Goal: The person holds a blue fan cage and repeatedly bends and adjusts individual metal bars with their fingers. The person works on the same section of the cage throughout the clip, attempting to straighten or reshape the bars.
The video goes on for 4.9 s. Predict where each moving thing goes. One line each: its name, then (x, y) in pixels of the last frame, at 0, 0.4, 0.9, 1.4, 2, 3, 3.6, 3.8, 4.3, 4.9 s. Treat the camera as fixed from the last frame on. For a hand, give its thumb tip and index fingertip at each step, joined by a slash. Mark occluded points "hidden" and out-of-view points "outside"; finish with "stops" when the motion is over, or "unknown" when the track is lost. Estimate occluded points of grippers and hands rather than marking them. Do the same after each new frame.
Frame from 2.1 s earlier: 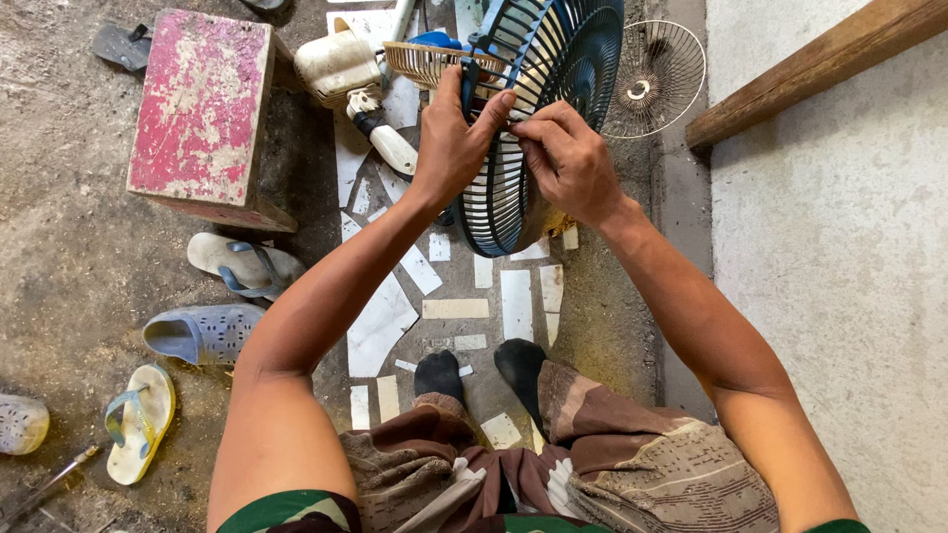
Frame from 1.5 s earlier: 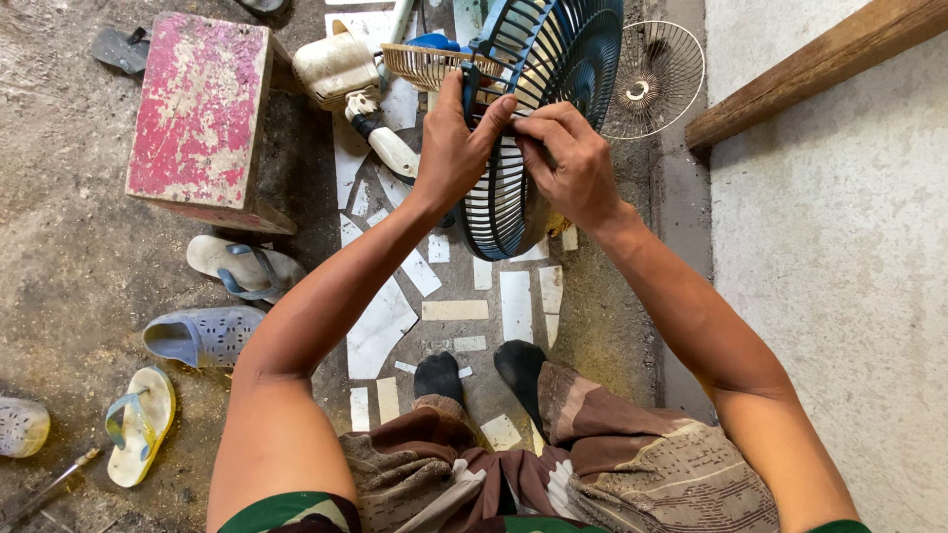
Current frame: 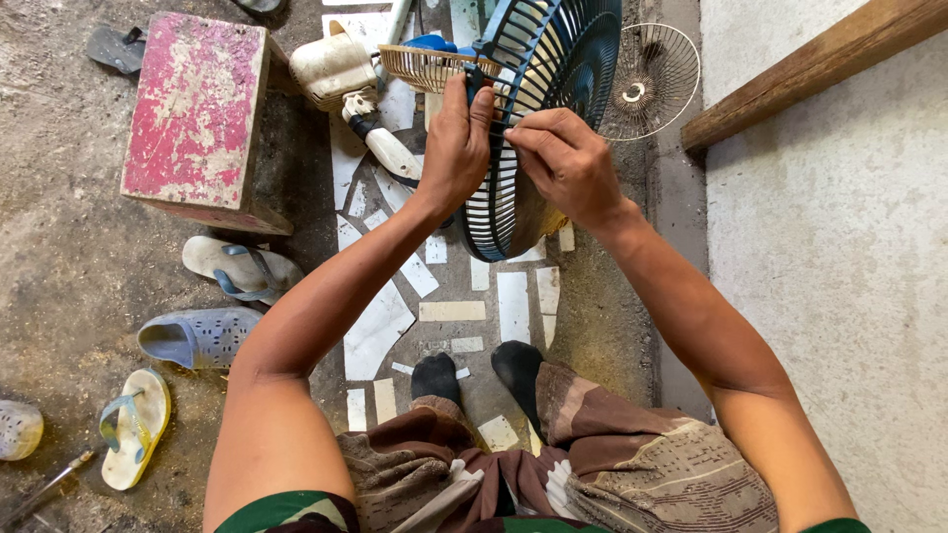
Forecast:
left hand: (487, 89)/(487, 91) (486, 88)/(481, 87) (500, 100)/(465, 77) (505, 103)/(467, 84) (506, 105)/(471, 89) (500, 101)/(467, 86) (502, 103)/(467, 88) (514, 117)/(467, 87) (515, 118)/(461, 82) (519, 123)/(468, 91)
right hand: (512, 143)/(514, 135) (517, 139)/(517, 128) (532, 142)/(534, 132) (542, 137)/(539, 131) (535, 129)/(547, 127) (532, 140)/(532, 134) (531, 140)/(535, 135) (528, 147)/(529, 136) (537, 143)/(535, 135) (539, 142)/(544, 135)

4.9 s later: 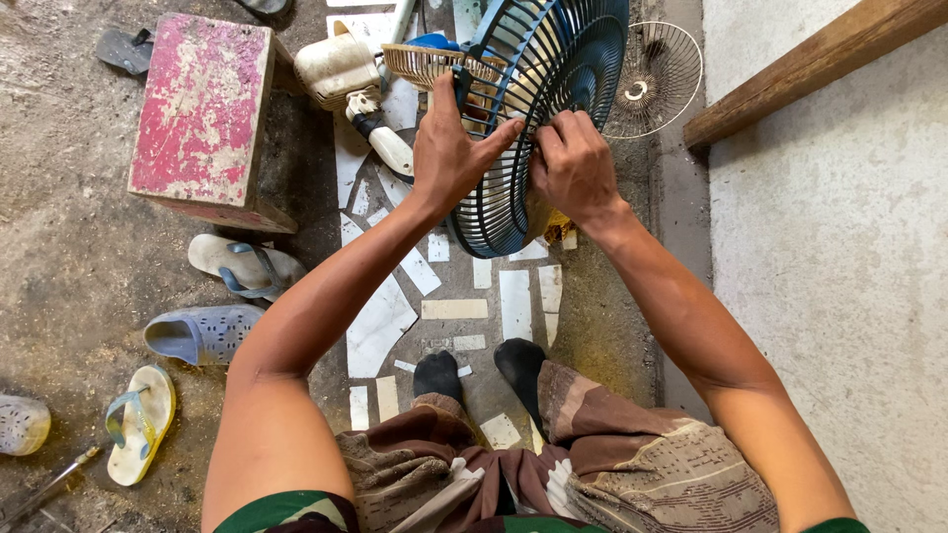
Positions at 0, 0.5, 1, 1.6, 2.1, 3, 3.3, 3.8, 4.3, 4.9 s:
blue fan cage: (536, 111) (540, 114) (521, 113) (532, 104) (536, 102) (520, 114) stops
left hand: (520, 122)/(469, 90) (522, 128)/(469, 89) (502, 114)/(449, 74) (512, 101)/(464, 65) (514, 104)/(462, 75) (516, 95)/(464, 56) (519, 94)/(464, 58) (517, 94)/(462, 54) (513, 99)/(458, 59) (510, 95)/(454, 59)
right hand: (540, 141)/(544, 134) (546, 145)/(548, 144) (549, 141)/(540, 123) (529, 130)/(534, 121) (532, 135)/(533, 126) (528, 134)/(531, 129) (532, 123)/(535, 112) (529, 127)/(530, 121) (527, 123)/(534, 119) (527, 127)/(526, 124)

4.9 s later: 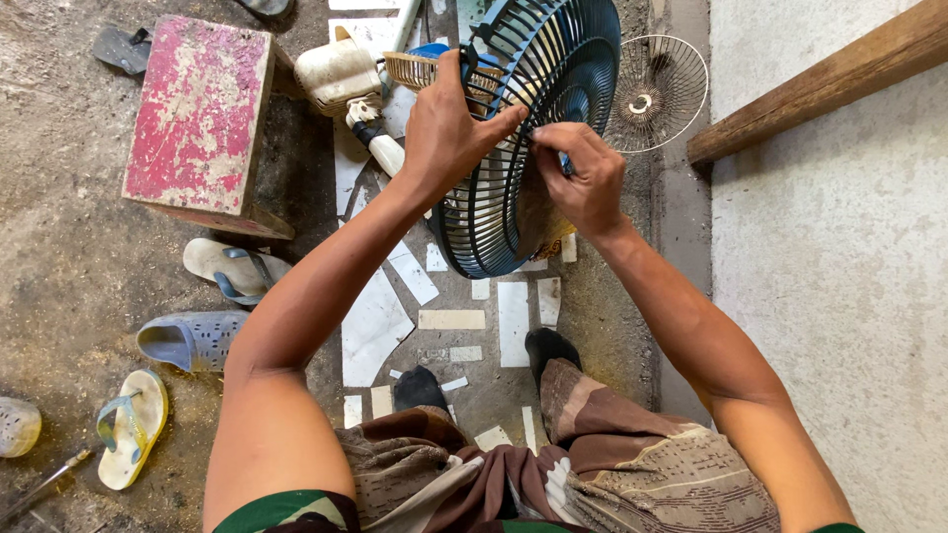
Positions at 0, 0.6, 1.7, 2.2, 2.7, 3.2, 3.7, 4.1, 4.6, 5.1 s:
left hand: (522, 107)/(467, 70) (516, 108)/(449, 51) (511, 103)/(443, 43) (511, 103)/(445, 45) (505, 106)/(438, 24) (496, 115)/(440, 28) (498, 115)/(440, 31) stops
right hand: (538, 140)/(537, 137) (531, 145)/(529, 141) (520, 157)/(522, 142) (515, 145)/(521, 136) (514, 143)/(518, 134) (519, 137)/(522, 135) (518, 140)/(522, 133) (521, 143)/(521, 135) stops

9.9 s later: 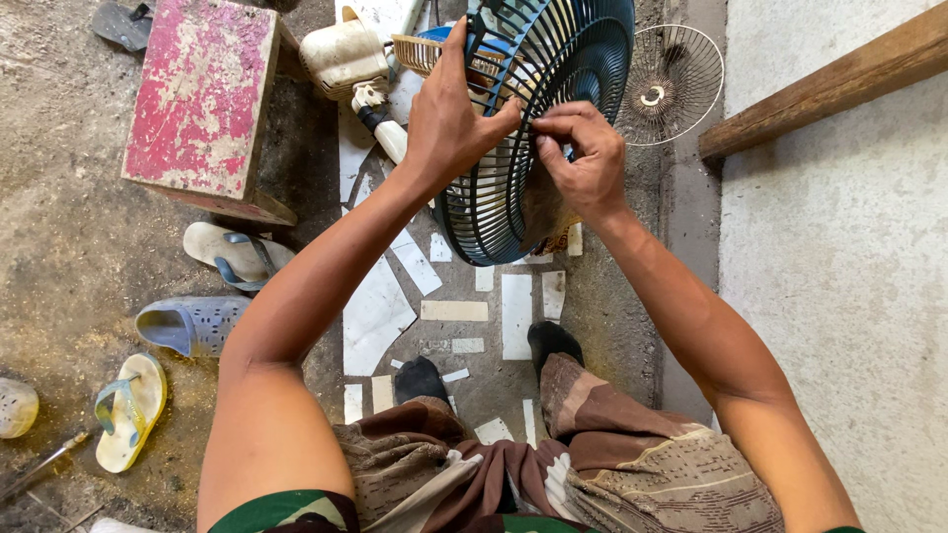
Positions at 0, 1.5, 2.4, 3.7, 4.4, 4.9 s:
left hand: (513, 105)/(456, 18) (508, 102)/(453, 17) (507, 100)/(452, 18) (487, 86)/(462, 17) (506, 85)/(479, 19) (504, 85)/(478, 19)
right hand: (541, 134)/(537, 125) (533, 136)/(533, 125) (538, 137)/(535, 128) (526, 119)/(522, 107) (518, 114)/(521, 107) (521, 122)/(520, 110)

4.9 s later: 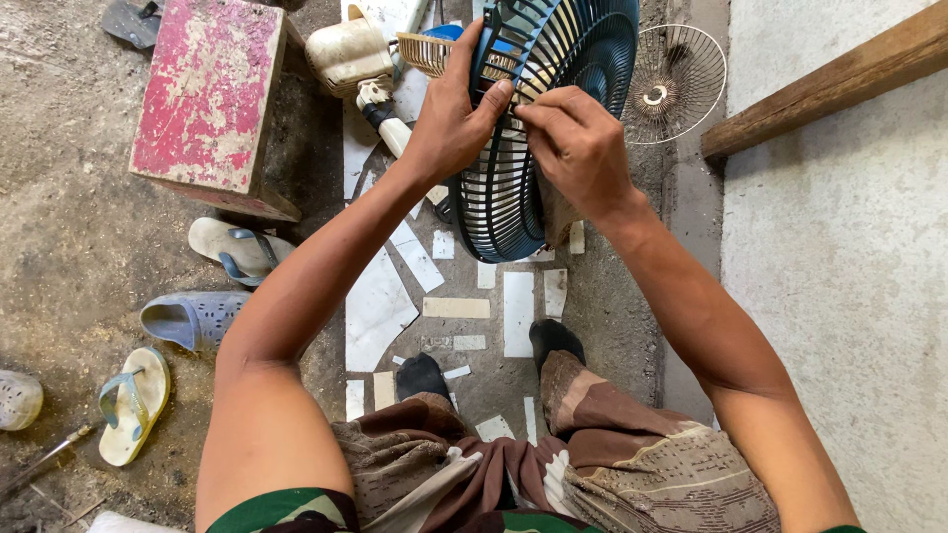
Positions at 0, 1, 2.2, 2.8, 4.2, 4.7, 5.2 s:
right hand: (523, 120)/(522, 108) (529, 118)/(534, 105) (529, 112)/(537, 105) (537, 111)/(544, 104) (538, 105)/(540, 94) (540, 101)/(537, 88) (534, 92)/(541, 84)

